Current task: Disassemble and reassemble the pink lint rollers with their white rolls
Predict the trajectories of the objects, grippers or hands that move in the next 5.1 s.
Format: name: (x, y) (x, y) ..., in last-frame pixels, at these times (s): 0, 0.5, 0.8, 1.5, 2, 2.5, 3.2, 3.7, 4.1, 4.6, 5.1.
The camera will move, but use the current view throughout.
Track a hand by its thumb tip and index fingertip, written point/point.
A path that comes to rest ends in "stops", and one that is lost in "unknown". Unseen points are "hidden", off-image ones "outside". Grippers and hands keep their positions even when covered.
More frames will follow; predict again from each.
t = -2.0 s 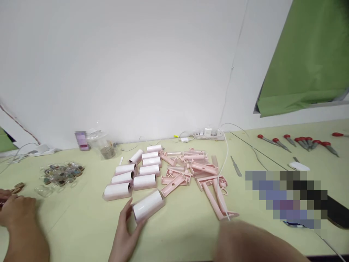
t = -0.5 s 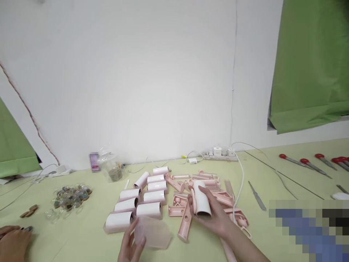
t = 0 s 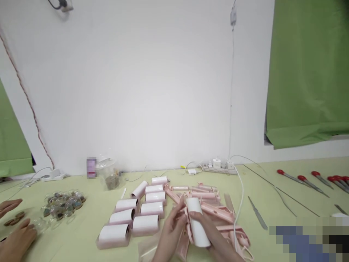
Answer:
white lint roll: (198, 222) (192, 240) (194, 243) (177, 214) (187, 227) (228, 198) (191, 227) (189, 225) (180, 227) stops
pink roller frame: (183, 246) (183, 246) (183, 246) (183, 246) (183, 246) (189, 236) (185, 244) (180, 235) (173, 232) (176, 240) (178, 242)
left hand: (185, 218)/(184, 205) (176, 212)/(183, 211) (178, 214)/(185, 210) (171, 218)/(169, 206) (189, 241)/(176, 220) (186, 232)/(186, 230) (180, 214)/(194, 211) (175, 217)/(175, 206) (168, 210)/(172, 206) (170, 210)/(178, 214) (174, 210)/(181, 215)
right hand: (189, 212)/(189, 209) (180, 229)/(179, 229) (182, 228)/(181, 229) (193, 212)/(188, 204) (185, 231)/(186, 203) (243, 197)/(226, 186) (199, 254)/(191, 207) (194, 252)/(190, 208) (188, 255)/(183, 217) (184, 244)/(201, 249) (183, 241)/(203, 252)

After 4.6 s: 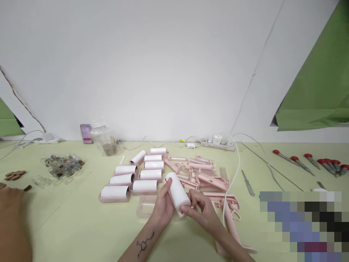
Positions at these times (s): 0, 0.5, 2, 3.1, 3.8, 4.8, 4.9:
white lint roll: (178, 192) (180, 193) (173, 185) (171, 195) (175, 197) (157, 227) (150, 230)
translucent roller cover: (146, 207) (146, 207) (146, 207) (146, 207) (146, 207) (163, 234) (158, 236)
pink roller frame: (176, 204) (177, 206) (177, 198) (177, 207) (180, 211) (155, 215) (153, 220)
left hand: (170, 178)/(177, 182) (174, 178)/(180, 183) (175, 184)/(168, 184) (170, 197)/(167, 188) (174, 201)/(171, 191) (153, 234)/(142, 201) (151, 232)/(144, 202)
right hand: (182, 206)/(198, 210) (182, 205)/(200, 213) (188, 192)/(185, 179) (191, 210)/(183, 196) (191, 208)/(193, 195) (152, 226)/(152, 215) (152, 234)/(150, 221)

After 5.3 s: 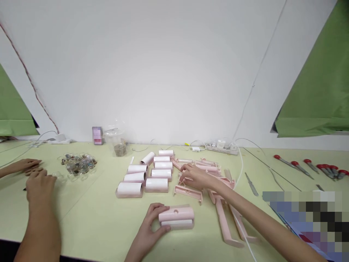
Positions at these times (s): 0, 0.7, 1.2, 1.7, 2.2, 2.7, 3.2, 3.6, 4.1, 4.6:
white lint roll: (177, 223) (184, 224) (184, 218) (184, 218) (187, 219) (188, 220) (186, 220) (187, 219) (189, 224) (191, 223)
translucent roller cover: (178, 227) (184, 227) (184, 222) (184, 222) (188, 222) (189, 224) (187, 223) (188, 222) (190, 229) (191, 227)
pink roller frame: (177, 214) (184, 215) (184, 209) (184, 209) (186, 211) (186, 212) (184, 212) (186, 212) (187, 216) (194, 215)
pink roller handle: hidden hidden hidden (193, 192) (187, 201) (188, 197) (184, 194) (185, 190) (189, 199) (191, 196)
left hand: (168, 225)/(169, 209) (174, 225)/(175, 210) (152, 226)/(152, 208) (153, 236)/(154, 210) (182, 227)/(181, 199) (181, 227)/(183, 200) (182, 226)/(181, 198) (184, 224)/(178, 196) (182, 231)/(174, 199) (206, 199)/(198, 200)
right hand: (185, 181)/(180, 183) (189, 171)/(186, 170) (188, 165)/(190, 162) (206, 195)/(196, 190) (202, 206)/(192, 202) (198, 204)/(192, 200) (189, 198)/(194, 204) (185, 192)/(190, 198) (188, 191)/(183, 186) (180, 181)/(179, 182)

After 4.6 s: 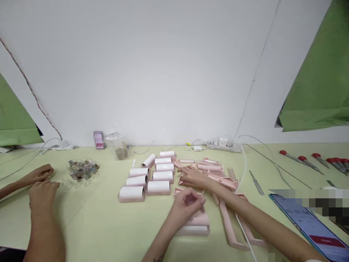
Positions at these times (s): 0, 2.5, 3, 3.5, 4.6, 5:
white lint roll: (193, 229) hidden (220, 152) (223, 157) stops
translucent roller cover: (193, 233) hidden (220, 155) (223, 160) stops
pink roller frame: (195, 220) hidden (221, 148) (223, 153) stops
pink roller handle: (191, 202) (202, 200) (222, 137) (225, 142) stops
white lint roll: (159, 186) (159, 186) (159, 186) (159, 186) (204, 189) (210, 192)
translucent roller cover: (159, 192) (159, 192) (159, 192) (159, 192) (201, 188) (196, 181)
right hand: (182, 183)/(181, 184) (195, 202)/(191, 196) (218, 130)/(219, 128) (174, 182)/(171, 177) (212, 177)/(201, 181) (212, 179)/(204, 182)

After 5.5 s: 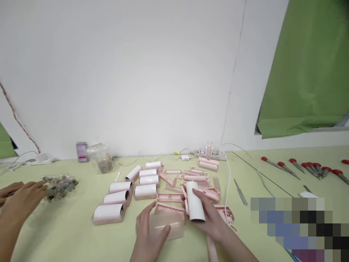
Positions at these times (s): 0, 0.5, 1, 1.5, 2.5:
white lint roll: (195, 202) (185, 217) (185, 222) (168, 193) (179, 199)
left hand: (164, 222)/(155, 204) (169, 194)/(171, 184) (171, 202)/(177, 193) (156, 189)/(156, 179) (160, 204)/(147, 181)
right hand: (192, 190)/(188, 190) (176, 201)/(173, 209) (177, 206)/(172, 212) (184, 191)/(181, 194) (185, 195)/(181, 191)

